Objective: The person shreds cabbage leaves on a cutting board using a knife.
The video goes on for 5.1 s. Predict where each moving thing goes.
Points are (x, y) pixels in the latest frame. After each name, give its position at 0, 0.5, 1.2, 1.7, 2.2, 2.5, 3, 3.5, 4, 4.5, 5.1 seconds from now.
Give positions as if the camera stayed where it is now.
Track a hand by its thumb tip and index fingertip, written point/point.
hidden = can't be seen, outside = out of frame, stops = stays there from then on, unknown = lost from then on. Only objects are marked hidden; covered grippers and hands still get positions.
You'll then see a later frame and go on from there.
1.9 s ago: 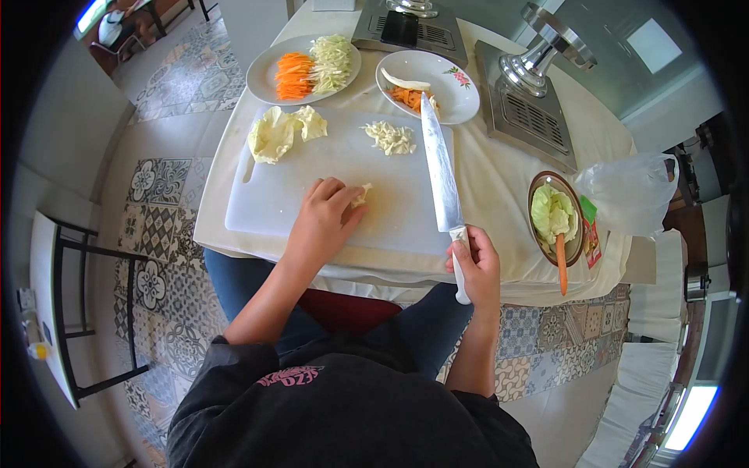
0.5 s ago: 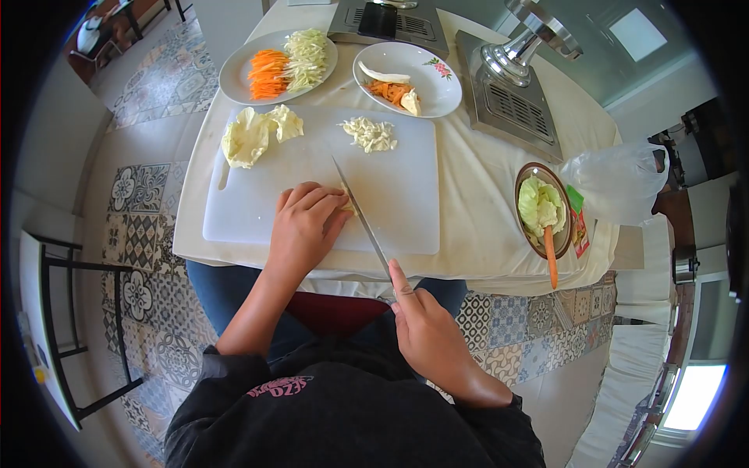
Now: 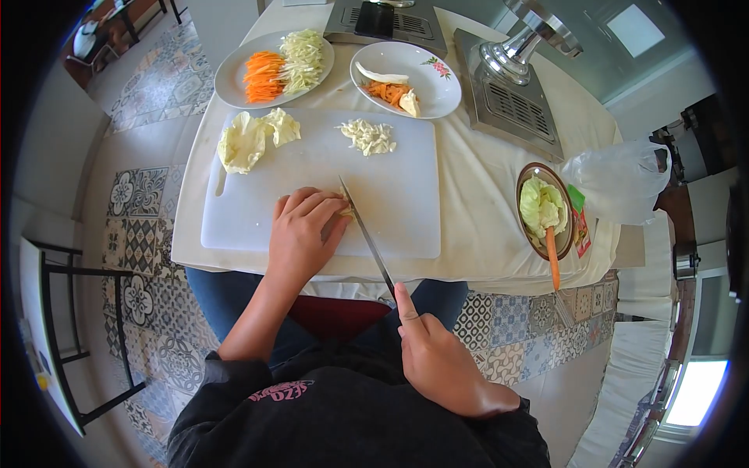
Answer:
white-handled kitchen knife: (379, 260) (357, 214) (382, 266) (390, 276) (387, 259) (385, 259) (372, 255) (367, 248) (375, 262) (362, 237) (376, 257)
right hand: (404, 340)/(402, 285) (373, 283)/(372, 230) (407, 346)/(403, 295) (417, 359)/(413, 306) (408, 323)/(408, 274) (406, 322)/(406, 276) (394, 324)/(390, 276) (394, 320)/(388, 273) (403, 338)/(396, 288) (388, 313)/(382, 259) (404, 328)/(397, 279)

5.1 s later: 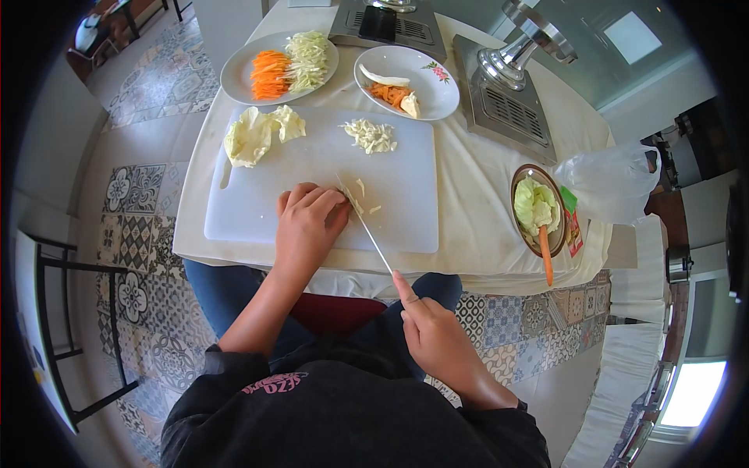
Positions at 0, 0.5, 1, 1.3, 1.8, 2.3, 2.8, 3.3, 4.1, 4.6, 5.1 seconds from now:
white-handled kitchen knife: (378, 249) (392, 267) (393, 249) (384, 245) (374, 249) (382, 262) (354, 214) (380, 265) (389, 255) (385, 253) (378, 260)
right hand: (404, 319)/(398, 270) (418, 338)/(414, 290) (410, 314)/(410, 266) (403, 314)/(404, 265) (393, 317)/(392, 269) (405, 331)/(405, 283) (373, 279)/(369, 232) (403, 335)/(399, 286) (406, 321)/(408, 274) (402, 322)/(404, 272) (402, 328)/(401, 280)

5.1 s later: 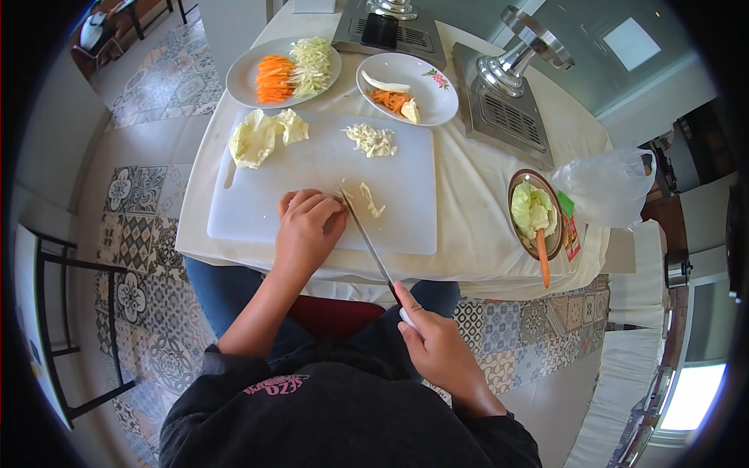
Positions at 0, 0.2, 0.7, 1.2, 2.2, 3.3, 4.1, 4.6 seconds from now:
white-handled kitchen knife: (378, 260) (384, 269) (362, 232) (373, 257) (376, 264) (367, 256) (377, 260) (376, 267)
right hand: (401, 326)/(400, 280) (410, 339)/(408, 290) (380, 296)/(379, 249) (394, 323)/(391, 277) (397, 333)/(397, 285) (388, 322)/(384, 276) (404, 328)/(400, 282) (403, 335)/(397, 287)

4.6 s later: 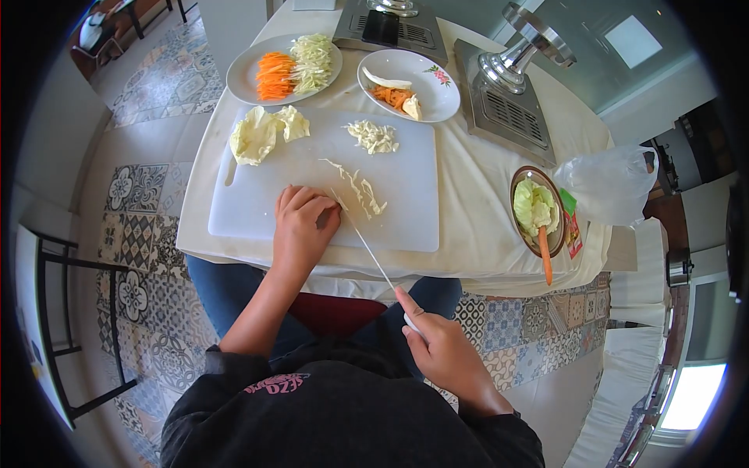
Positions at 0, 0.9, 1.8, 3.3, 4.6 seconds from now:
white-handled kitchen knife: (378, 264) (395, 255) (417, 256) (398, 255) (385, 254)
small pale cabbage piece: (339, 204) (360, 195) (371, 196) stops
pale cabbage leaf: (294, 123) (294, 123) (294, 123) (307, 154) (316, 210)
left hand: (333, 211)/(331, 206) (354, 207)/(353, 201) (368, 209)/(358, 209) (295, 152)/(287, 151) (315, 230)/(315, 200)
right hand: (405, 332)/(399, 284) (414, 317)/(413, 272) (432, 325)/(437, 280) (419, 324)/(420, 280) (407, 328)/(408, 285)

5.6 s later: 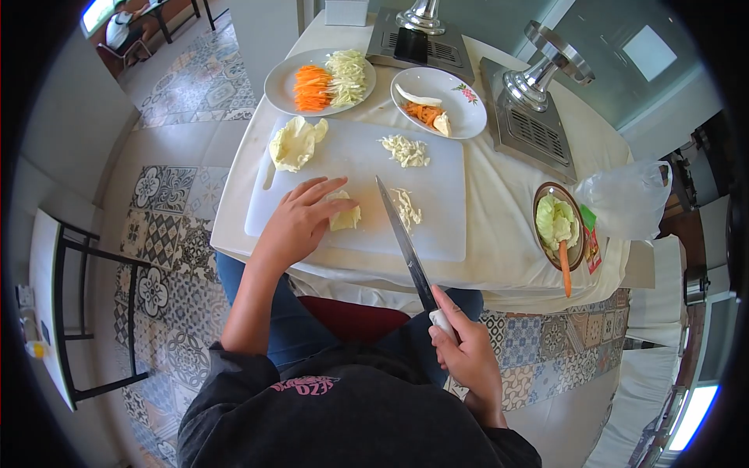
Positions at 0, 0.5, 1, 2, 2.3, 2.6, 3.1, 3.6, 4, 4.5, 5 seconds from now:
white-handled kitchen knife: (413, 261) (414, 262) (413, 262) (408, 258) (394, 249) (379, 249) (366, 239) (360, 235) (363, 240) (359, 238) (373, 256)
pale cabbage leaf: (344, 212) (358, 204) (338, 175) (340, 211) (340, 207) (331, 198) (340, 199) (346, 204) (345, 203) (345, 204) (332, 209)
left hand: (323, 215)/(348, 200) (345, 204)/(342, 200) (329, 184)/(329, 173) (305, 213)/(322, 190) (330, 212)/(323, 203) (320, 205)/(319, 200) (313, 213)/(326, 201) (317, 215)/(330, 203) stops
right hand: (432, 331)/(435, 292) (433, 333)/(436, 293) (433, 334)/(437, 294) (428, 327)/(432, 287) (417, 320)/(419, 279) (406, 316)/(405, 275) (395, 300)/(389, 255) (385, 300)/(383, 251) (390, 305)/(385, 256) (380, 304)/(377, 252) (396, 321)/(392, 274)

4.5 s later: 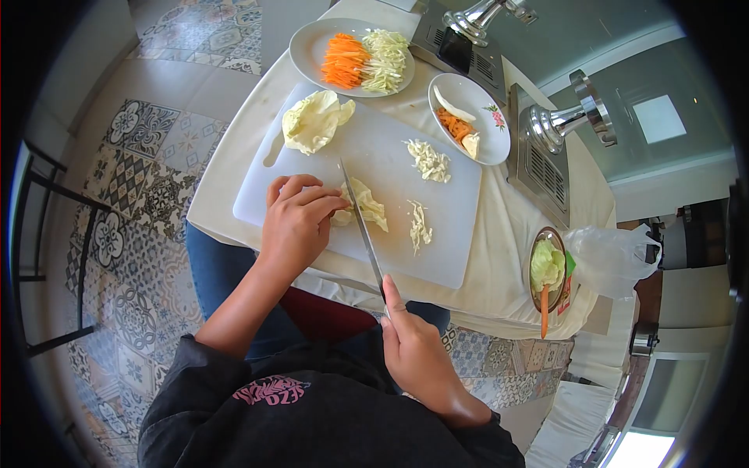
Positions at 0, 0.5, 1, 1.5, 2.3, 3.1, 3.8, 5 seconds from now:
white-handled kitchen knife: (371, 252) (382, 274) (427, 291) (443, 287) (430, 286) (439, 287) (420, 292) (418, 279)
pale cabbage leaf: (357, 205) (341, 207) (332, 195) (339, 203) (333, 201) (400, 229) (389, 239) (392, 255)
narrow cabbage leaf strip: hidden (372, 208) (372, 208) (372, 207) (370, 160) stops
left hand: (327, 209)/(342, 203) (328, 205)/(339, 200) (319, 192)/(329, 185) (356, 212)/(369, 191) (313, 171)/(325, 159) (393, 230)/(388, 219) (389, 231)/(389, 223) (395, 238)/(398, 230)
right hand: (381, 326)/(390, 272) (392, 344)/(400, 298) (434, 368)/(448, 325) (442, 361)/(456, 322) (430, 356)/(443, 317) (434, 354)/(448, 316) (417, 350)/(431, 308) (411, 343)/(427, 300)

